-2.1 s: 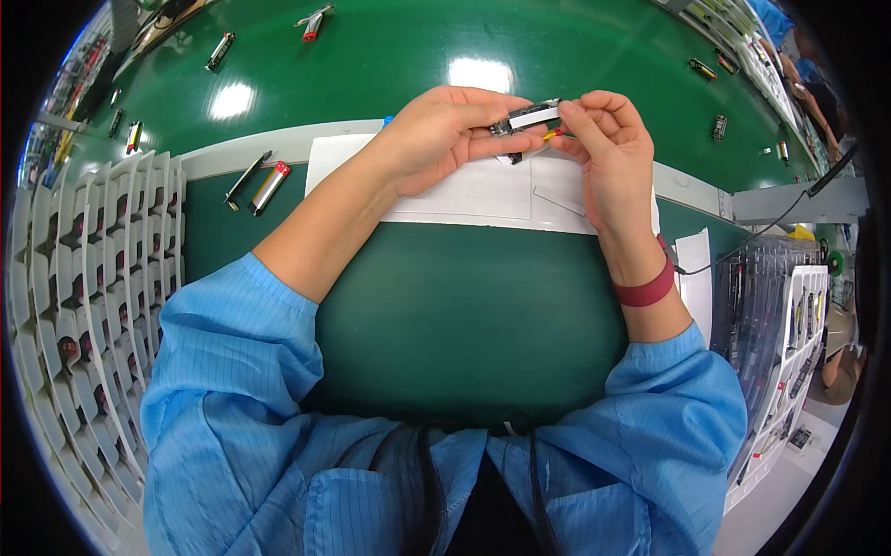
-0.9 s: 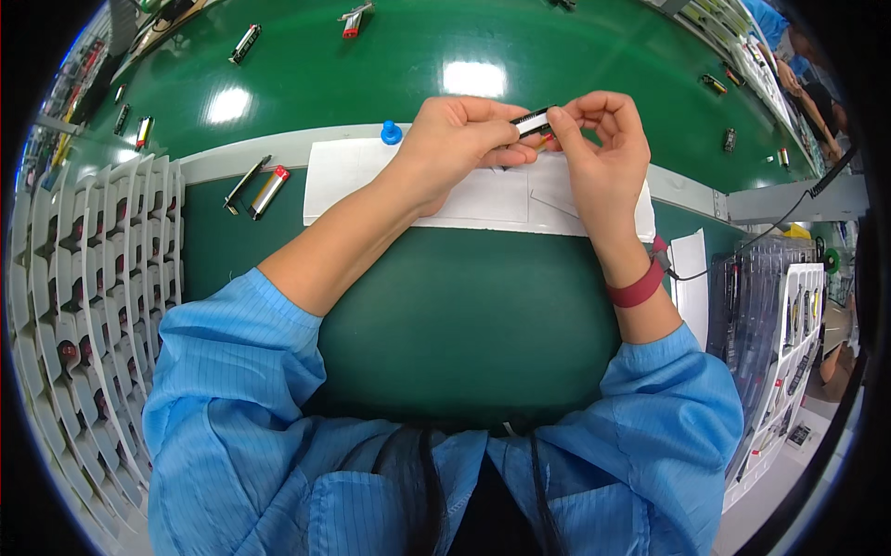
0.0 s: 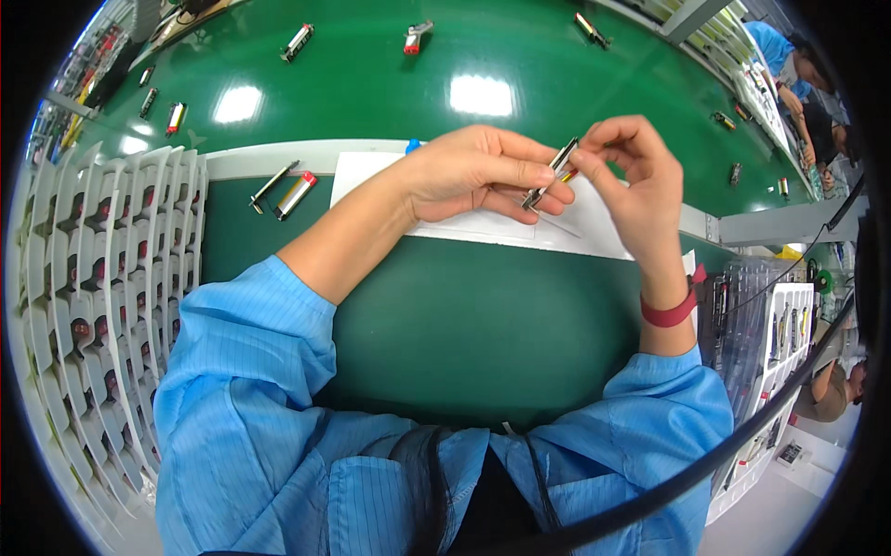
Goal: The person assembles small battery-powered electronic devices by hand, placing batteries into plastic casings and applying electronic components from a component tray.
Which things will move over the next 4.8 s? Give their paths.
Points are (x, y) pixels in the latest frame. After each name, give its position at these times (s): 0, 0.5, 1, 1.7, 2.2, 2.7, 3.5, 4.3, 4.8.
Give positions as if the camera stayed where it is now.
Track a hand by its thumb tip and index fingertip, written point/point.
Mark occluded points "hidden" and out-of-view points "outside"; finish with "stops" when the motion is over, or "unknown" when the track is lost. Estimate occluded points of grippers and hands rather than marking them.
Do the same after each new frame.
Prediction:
circuit board with wired battery: (551, 174) (532, 169) (541, 171) (553, 160) (554, 148) (557, 167) (552, 160) (583, 127) (708, 252)
small white tape strip: (554, 170) (552, 163) (551, 157) (606, 126) (740, 189) stops
black cable: (724, 452) (724, 452) (724, 452) (724, 452) (724, 452) (724, 452) hidden hidden (469, 317)
left hand: (552, 170)/(569, 171) (551, 165)/(565, 177) (544, 155)/(560, 168) (531, 137)/(558, 150) (523, 134)/(552, 131) (551, 176)/(556, 151) (561, 176)/(560, 146) (561, 185)/(552, 107) unknown
right hand: (582, 153)/(594, 136) (565, 164)/(572, 151) (565, 151)/(575, 138) (626, 129)/(642, 119) (583, 149)/(569, 114) (568, 154)/(586, 133) (566, 147)/(586, 140) (614, 118)/(621, 110) (673, 290)/(680, 248)

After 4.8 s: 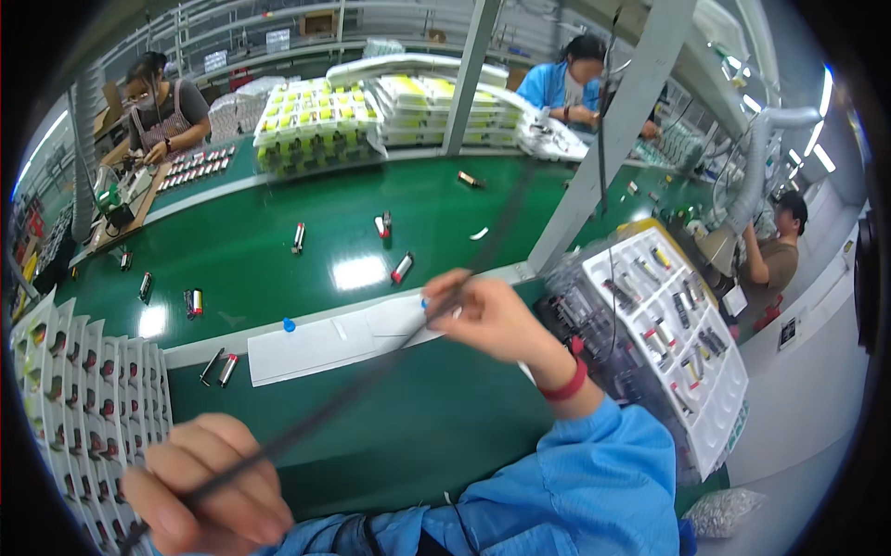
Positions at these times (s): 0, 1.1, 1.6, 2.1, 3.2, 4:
circuit board with wired battery: (383, 227) (383, 227) (383, 227) (383, 227) (372, 286) (369, 287)
black cable: (348, 392) (708, 221) (708, 221) (708, 221) (708, 221) hidden
right hand: (448, 318)/(445, 295) (443, 449)/(418, 396) unknown

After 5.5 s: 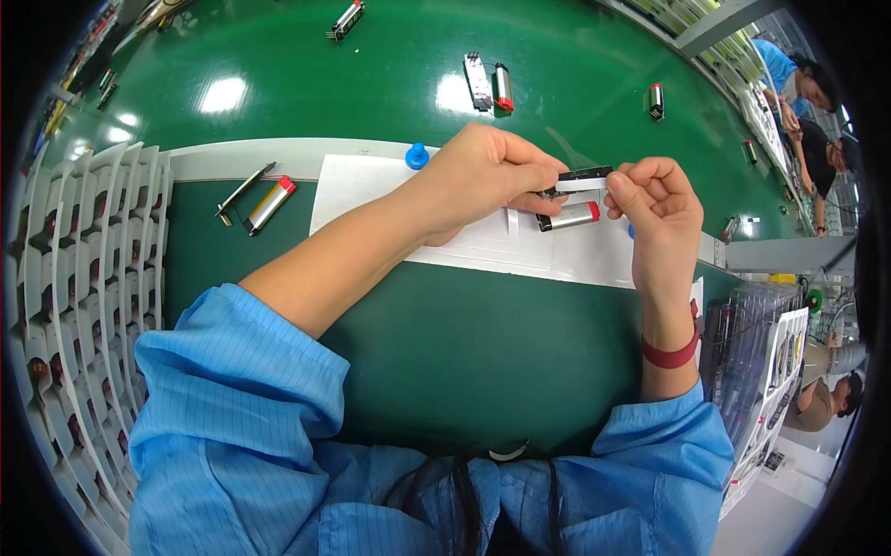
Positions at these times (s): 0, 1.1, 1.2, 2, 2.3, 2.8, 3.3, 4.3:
circuit board with wired battery: (574, 195) (586, 231) (585, 228) (569, 216) (565, 194) (581, 187) (582, 191) (595, 195)
small white tape strip: (582, 185) (580, 208) (580, 208) (578, 192) (571, 218) (700, 142) stops
left hand: (559, 172)/(565, 176) (585, 194)/(593, 210) (583, 196)/(592, 211) (578, 199)/(586, 213) (561, 196)/(579, 192) (568, 184)/(586, 180) (558, 183)/(578, 185) (571, 225)/(583, 195)
right hand: (616, 175)/(630, 172) (605, 192)/(618, 169) (605, 191)/(619, 169) (602, 187)/(622, 168) (605, 217)/(626, 195) (600, 188)/(588, 149) (615, 202)/(604, 150) (583, 192)/(619, 165)

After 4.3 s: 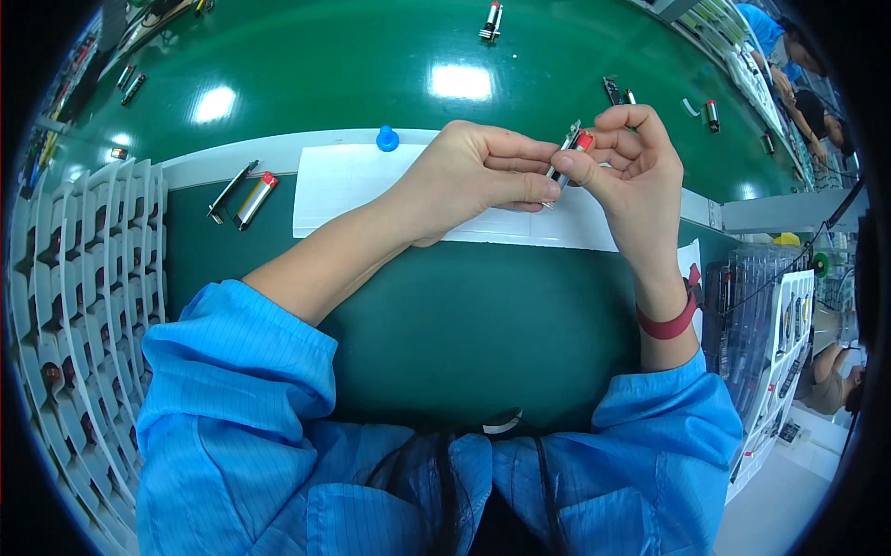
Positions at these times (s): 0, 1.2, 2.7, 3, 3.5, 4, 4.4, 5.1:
circuit board with wired battery: (569, 156) (721, 159) stops
circuit board with wired battery: (618, 93) (618, 93) (450, 140) (454, 152) (436, 351) (478, 416) stops
white sheet of adhesive strips: (484, 222) (484, 222) (484, 222) (484, 222) (484, 222) (495, 205) (491, 214) (402, 211)
blue magnetic pin: (387, 139) hidden hidden hidden (371, 144) (647, 227) hidden hidden
blue magnetic pin with white tip: (624, 188) (624, 188) (624, 188) (624, 188) (624, 188) (624, 188) (638, 193) (660, 193)
left hand: (551, 189)/(562, 159) (626, 61)/(636, 56) (409, 100)/(456, 68) (423, 137)/(456, 118) (431, 331)/(446, 321) (407, 232)/(418, 203) (551, 207)/(577, 193) (454, 164)/(487, 138)
right hand: (559, 155)/(596, 125) (546, 149)/(553, 121) (535, 99)/(509, 94) (487, 139)/(488, 120) (403, 121)/(428, 104) (642, 179)/(654, 159) (639, 167)/(646, 179) (649, 181)/(656, 187)

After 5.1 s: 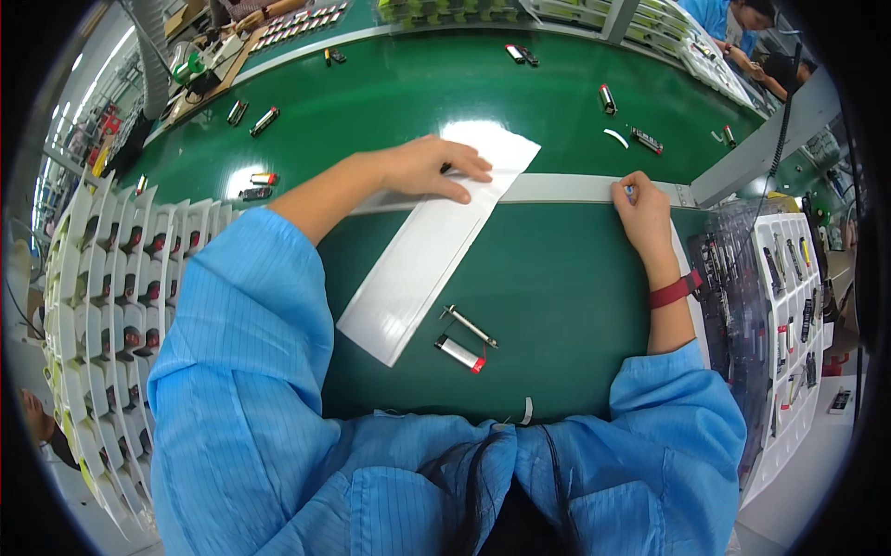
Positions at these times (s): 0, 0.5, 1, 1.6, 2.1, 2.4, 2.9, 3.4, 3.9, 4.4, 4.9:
circuit board with wired battery: (465, 341) (465, 341) (465, 341) (465, 341) (465, 341) (463, 325) (459, 298) (455, 271) (320, 250) (424, 261) (774, 378)
circuit board with wired battery: (312, 229) (312, 229) (312, 229) (312, 229) (312, 229) (312, 229) (312, 229) (312, 229) (312, 229) (417, 206) (791, 425)
circuit board with wired battery: (259, 185) (259, 185) (259, 185) (259, 185) (259, 185) (259, 185) (259, 185) (259, 185) (347, 165) (414, 175) (414, 175)
white sheet of adhesive strips: (434, 246) (476, 300) (484, 276) (483, 278) (476, 276) (459, 258) stops
blue magnetic pin with white tip: (629, 190) (633, 189) (629, 190) (450, 174) (439, 181) stops
left hand: (465, 201)/(486, 179) (505, 206)/(518, 196) (471, 190)/(469, 177) (479, 220)/(434, 141) (464, 206)/(441, 141) (531, 363)/(525, 337) (497, 391)/(514, 375) (434, 264)/(445, 251) (313, 247)/(310, 236) (425, 253)/(428, 237) (767, 386)/(775, 390)
right hand: (619, 184)/(628, 188) (621, 180)/(634, 186) (620, 191)/(635, 195) (450, 184)/(466, 169) (466, 172)/(486, 167) (512, 174)/(522, 184) (508, 192)/(518, 197) (401, 191)/(401, 171) (360, 176)/(369, 159) (434, 228)/(419, 215) (784, 426)/(787, 409)

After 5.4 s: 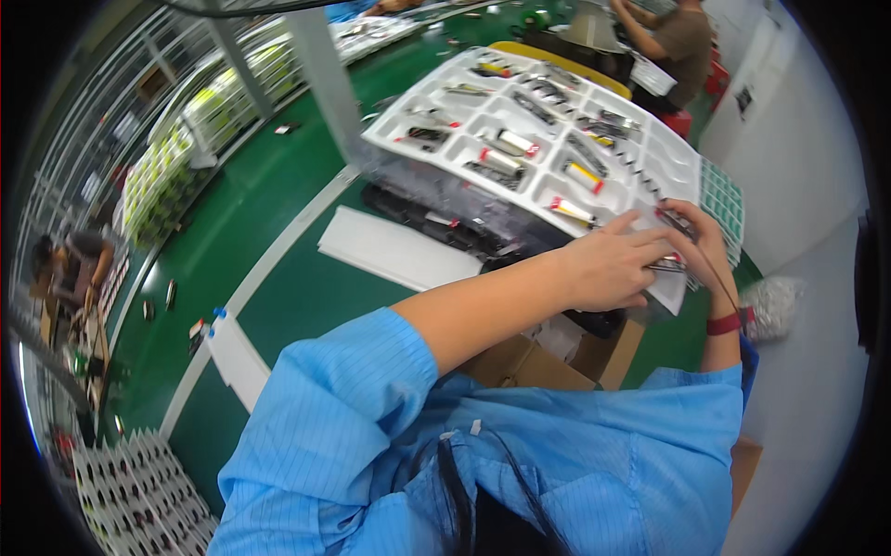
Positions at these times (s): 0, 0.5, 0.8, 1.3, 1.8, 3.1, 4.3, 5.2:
circuit board with wired battery: (196, 334) (196, 334) (196, 334) (211, 317) (196, 304) (202, 302) (201, 307) (190, 314)
small white tape strip: hidden hidden hidden hidden hidden (238, 332) (208, 292) (194, 294)
left hand: (640, 306)/(641, 281) (627, 300)/(628, 268) (397, 273)/(400, 259) (213, 331)/(208, 322) (198, 323)/(201, 312) (205, 300)/(211, 290) (199, 301)/(212, 295) (193, 305)/(204, 292)
right hand: (674, 228)/(669, 207) (684, 209)/(684, 195) (462, 292)/(457, 279) (216, 299)/(218, 294) (203, 299)/(201, 293) (251, 341)/(242, 338) (207, 282)/(210, 271) (195, 286)/(192, 278)

